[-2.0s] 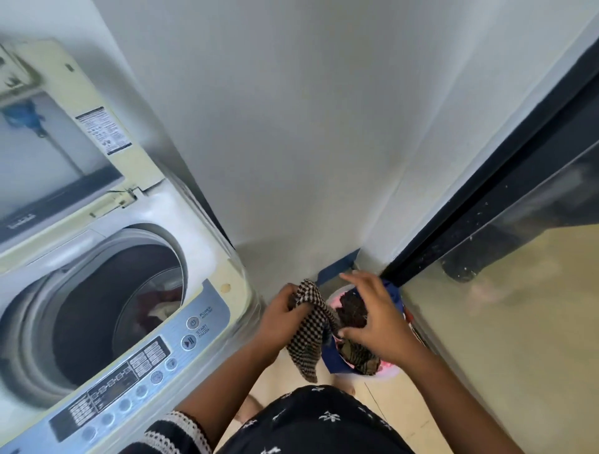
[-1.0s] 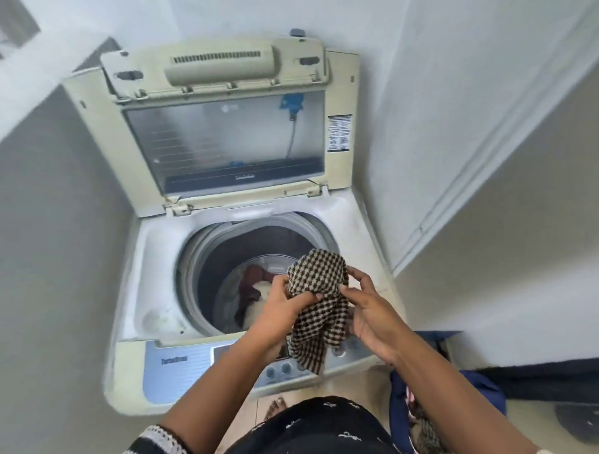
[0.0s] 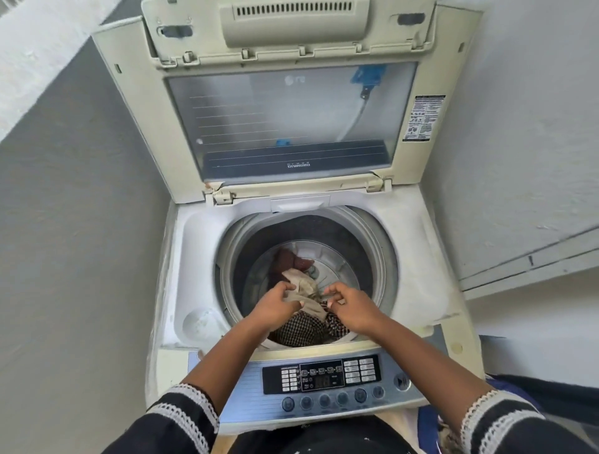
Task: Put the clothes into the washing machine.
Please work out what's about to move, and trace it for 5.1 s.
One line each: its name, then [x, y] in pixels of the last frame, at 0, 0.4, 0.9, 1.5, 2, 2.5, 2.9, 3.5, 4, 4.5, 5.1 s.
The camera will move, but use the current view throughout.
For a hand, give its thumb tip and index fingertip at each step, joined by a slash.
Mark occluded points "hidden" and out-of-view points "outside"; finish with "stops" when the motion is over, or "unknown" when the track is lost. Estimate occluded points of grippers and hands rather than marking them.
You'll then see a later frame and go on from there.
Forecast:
tan and purple checked cloth: hidden hidden hidden [521, 429] [541, 438] outside [574, 439] [543, 393] [401, 328] [337, 287] [331, 277]
left hand: [303, 303]/[297, 288] [417, 319]/[416, 303] [562, 420]/[561, 404] [505, 437]/[498, 415] [506, 453]/[497, 423] outside/[586, 437] outside [513, 415]/[539, 409] [416, 327]/[424, 317] [332, 287]/[332, 280] [346, 287]/[343, 281]
right hand: [330, 304]/[324, 294] [425, 320]/[420, 309] outside/[570, 440] outside/[489, 440] outside outside outside outside/[586, 419] [459, 374]/[444, 344] [358, 300]/[349, 278] [370, 299]/[360, 278]

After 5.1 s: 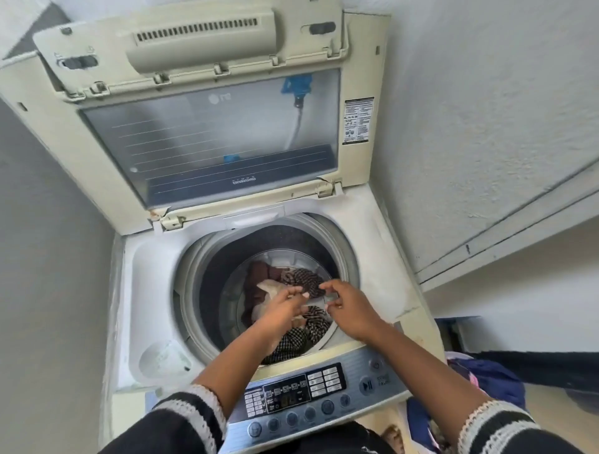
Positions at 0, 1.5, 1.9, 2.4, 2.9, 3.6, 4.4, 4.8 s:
dark brown plaid cloth: [439, 389] [439, 389] [442, 391] [486, 417] [500, 403] [456, 365] [475, 350] [450, 340]
left hand: [308, 296]/[306, 290] [476, 409]/[471, 397] [465, 407]/[463, 400] [511, 437]/[521, 392] [565, 399]/[582, 401] [522, 351]/[521, 342] [508, 397]/[521, 381] [489, 380]/[477, 346]
right hand: [332, 305]/[320, 285] [485, 436]/[473, 414] [477, 442]/[471, 424] [551, 440]/[548, 430] outside [522, 437]/[517, 430] outside/[591, 434] outside/[504, 368]

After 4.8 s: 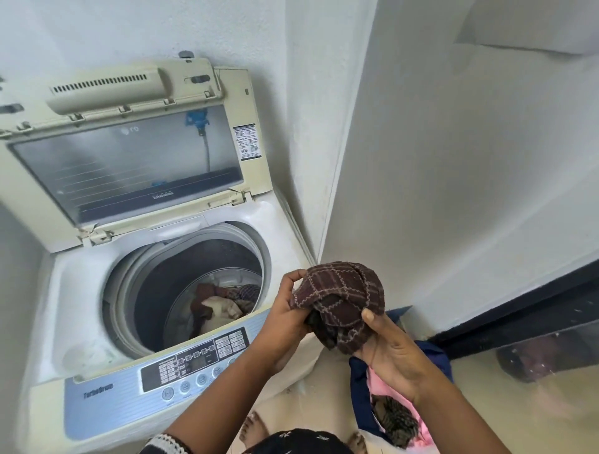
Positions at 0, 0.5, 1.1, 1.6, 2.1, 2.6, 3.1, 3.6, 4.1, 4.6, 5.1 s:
dark brown plaid cloth: [339, 301] [247, 282] [170, 302] hidden hidden hidden hidden hidden hidden hidden hidden
dark olive checked cloth: [395, 419] [395, 419] [395, 419] [395, 419] [395, 419] [395, 419] [395, 419] [393, 401] [410, 362] [425, 350] [395, 341]
left hand: [324, 298]/[319, 279] [210, 296]/[213, 271] [145, 314]/[140, 305] [207, 289]/[210, 284] [356, 301]/[360, 292] [401, 365]/[402, 359] [375, 390]/[372, 386] [379, 387]/[376, 382] [395, 381]/[394, 348] [382, 317]/[383, 320] [428, 317]/[427, 319]
right hand: [359, 319]/[343, 293] [244, 282]/[248, 268] [171, 298]/[184, 277] [228, 283]/[226, 275] [375, 310]/[375, 296] [435, 386]/[433, 380] [396, 423]/[395, 409] [406, 411]/[403, 413] [428, 364]/[432, 353] [470, 349]/[466, 333] [404, 380]/[411, 331]

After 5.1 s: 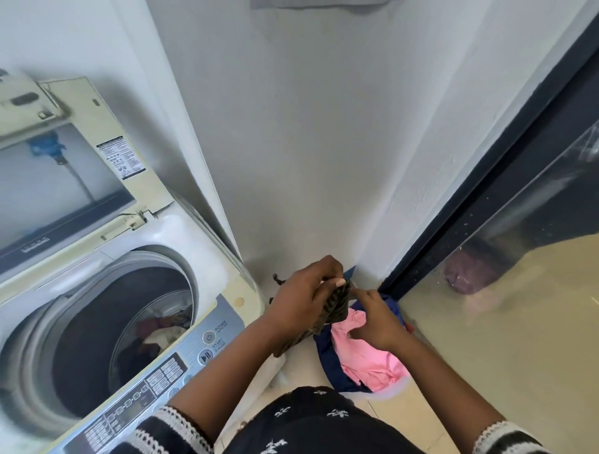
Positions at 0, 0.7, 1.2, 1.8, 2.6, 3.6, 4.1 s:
dark olive checked cloth: [328, 307] [328, 297] [262, 277] [168, 303] [161, 325] hidden hidden
left hand: [340, 277]/[340, 279] [312, 338]/[289, 278] [260, 283]/[256, 261] [150, 331]/[139, 298] [142, 324]/[145, 317] [362, 311]/[364, 306] [370, 337]/[366, 334]
right hand: [349, 338]/[345, 292] [330, 279]/[313, 273] [324, 274]/[327, 257] [180, 302]/[177, 291] [171, 304]/[167, 298] [385, 318]/[380, 312] [401, 353]/[402, 348]

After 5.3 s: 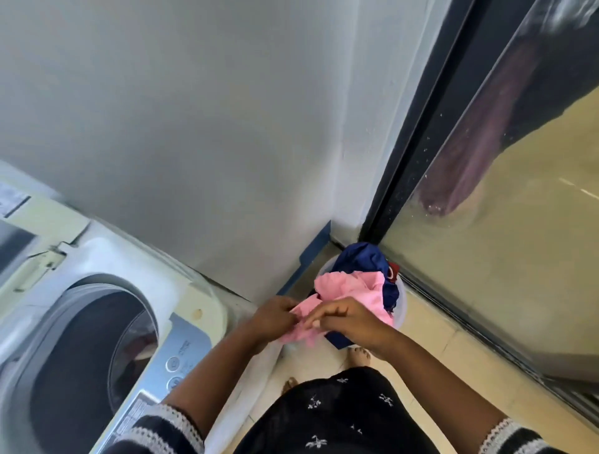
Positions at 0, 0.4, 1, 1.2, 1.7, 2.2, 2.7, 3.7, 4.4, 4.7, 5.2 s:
pink curtain with metal eyelets: [344, 300] [307, 300] [310, 277] [326, 272] [303, 272] [330, 299] [311, 277] [298, 279] [321, 288] [318, 274] [328, 293]
left hand: [297, 318]/[303, 325] [246, 315]/[272, 307] [306, 311]/[298, 281] [282, 296]/[277, 264] [263, 245]/[293, 252] [301, 313]/[245, 278] [279, 265]/[288, 255] [260, 281]/[283, 267] [291, 298]/[247, 271] [295, 273]/[306, 266] [358, 321]/[306, 271]
right hand: [319, 328]/[305, 322] [313, 311]/[309, 287] [301, 297]/[270, 256] [348, 265]/[328, 237] [307, 316]/[299, 293] [352, 303]/[353, 301] [342, 331]/[310, 235] [328, 327]/[304, 269] [347, 321]/[315, 237] [345, 340]/[333, 277] [345, 302]/[303, 270]

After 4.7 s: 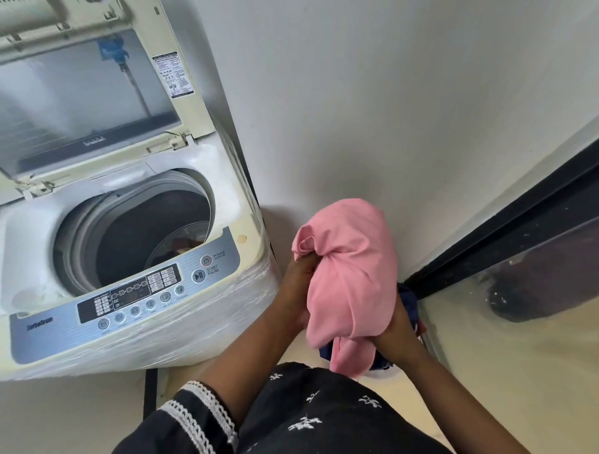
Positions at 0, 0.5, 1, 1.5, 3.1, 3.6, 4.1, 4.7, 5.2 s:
pink curtain with metal eyelets: [350, 276] [348, 300] [312, 244] [339, 293] hidden hidden [334, 242] [361, 259] [311, 245]
left hand: [339, 246]/[350, 248] [361, 325]/[345, 258] [299, 260]/[307, 246] [348, 310]/[327, 249] unknown
right hand: [342, 329]/[364, 276] [361, 301]/[345, 252] [332, 324]/[368, 245] [344, 297]/[325, 239] unknown

